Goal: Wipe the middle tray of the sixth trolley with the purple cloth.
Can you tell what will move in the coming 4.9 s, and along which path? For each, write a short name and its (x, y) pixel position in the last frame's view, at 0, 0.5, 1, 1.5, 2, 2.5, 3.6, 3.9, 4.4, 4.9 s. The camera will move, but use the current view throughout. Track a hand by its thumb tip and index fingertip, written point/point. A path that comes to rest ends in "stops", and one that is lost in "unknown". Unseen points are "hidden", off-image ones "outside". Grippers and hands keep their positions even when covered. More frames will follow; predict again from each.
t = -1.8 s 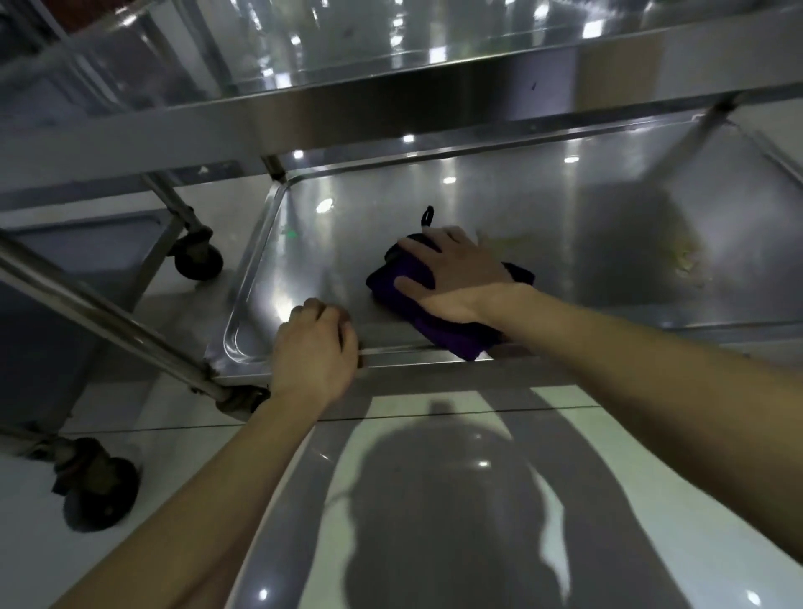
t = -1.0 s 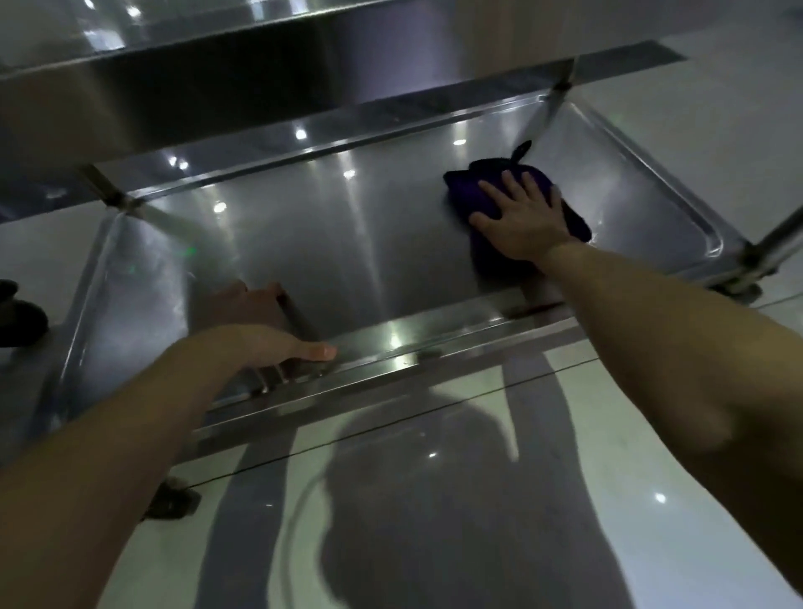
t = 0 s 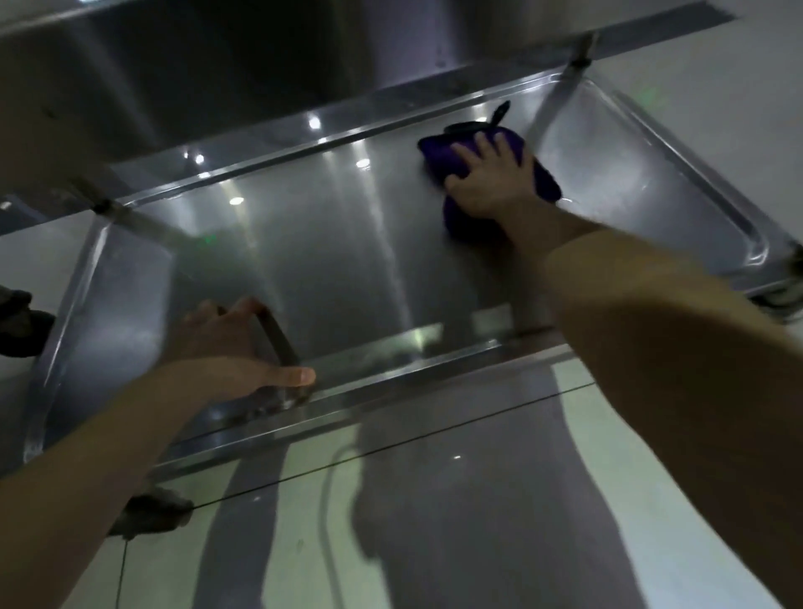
purple cloth: (487, 178) (420, 295) (635, 220) (394, 314) (608, 262) (662, 235) (653, 191) (569, 138) (632, 265) (555, 300)
left hand: (329, 381)/(274, 315) (339, 384)/(275, 313) (337, 384)/(277, 327) (333, 381)/(267, 305) (425, 342)/(353, 268) (518, 332)/(459, 250) (524, 328)/(468, 251) (512, 306)/(464, 229) (522, 316)/(462, 240) (405, 411)/(349, 295)
right hand: (449, 179)/(461, 144) (380, 312)/(375, 262) (589, 217)/(601, 179) (358, 335)/(350, 283) (559, 265)/(572, 219) (631, 236)/(620, 197) (614, 187)/(612, 154) (536, 134)/(538, 109) (612, 274)/(584, 236) (515, 309)/(509, 260)

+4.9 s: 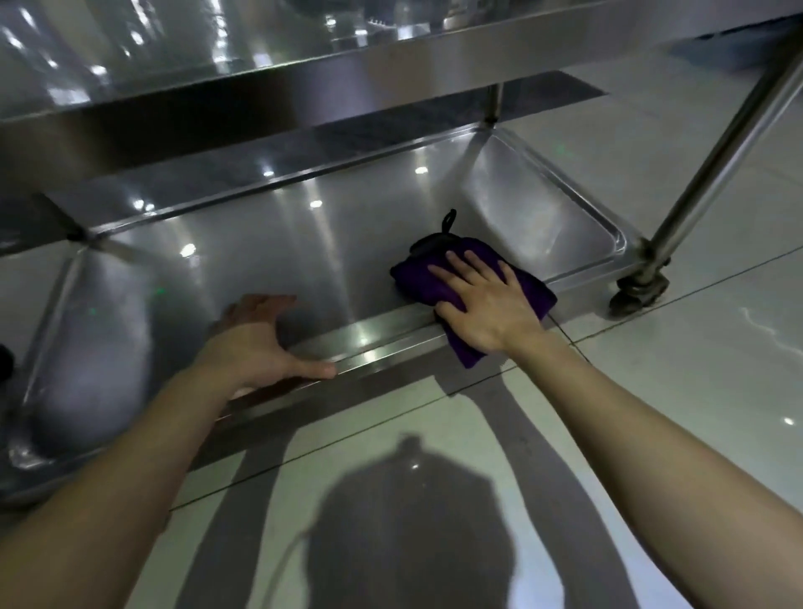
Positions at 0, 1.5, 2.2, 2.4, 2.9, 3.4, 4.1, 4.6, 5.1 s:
purple cloth: (469, 291) (362, 297) (313, 358) (290, 366) (278, 229) (237, 344) (219, 384) (95, 405) (113, 291)
left hand: (351, 373)/(303, 296) (320, 373)/(277, 309) (157, 460)/(148, 346) (147, 463)/(149, 356) (157, 451)/(160, 350) (160, 451)/(153, 352) outside outside outside
right hand: (439, 300)/(433, 264) (344, 313)/(319, 286) (277, 384)/(260, 340) (259, 394)/(237, 355) (239, 242)/(242, 216) (200, 373)/(179, 338) (182, 436)/(150, 379) (13, 454)/(7, 401) (36, 311)/(54, 275)

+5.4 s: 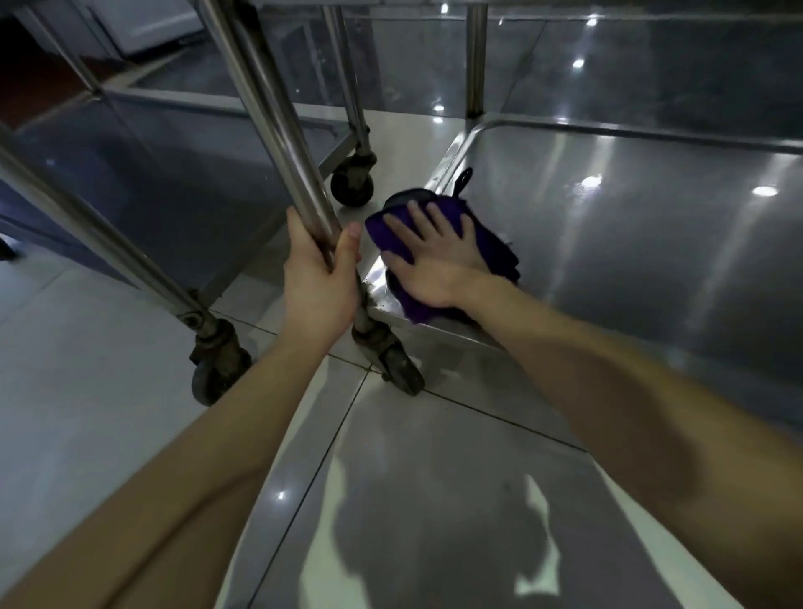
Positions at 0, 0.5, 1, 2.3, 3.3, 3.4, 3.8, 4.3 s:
purple cloth: (437, 251) (586, 345) (721, 396) (691, 438) (720, 441) (751, 448) outside hidden
left hand: (349, 221)/(331, 203) (352, 231)/(328, 223) (550, 395)/(573, 331) (630, 381)/(606, 381) (603, 412)/(633, 385) (656, 401)/(674, 362) (702, 413)/(758, 350) unknown
right hand: (385, 249)/(390, 213) (541, 382)/(531, 314) (687, 450)/(705, 362) (792, 475)/outside outside outside outside unknown

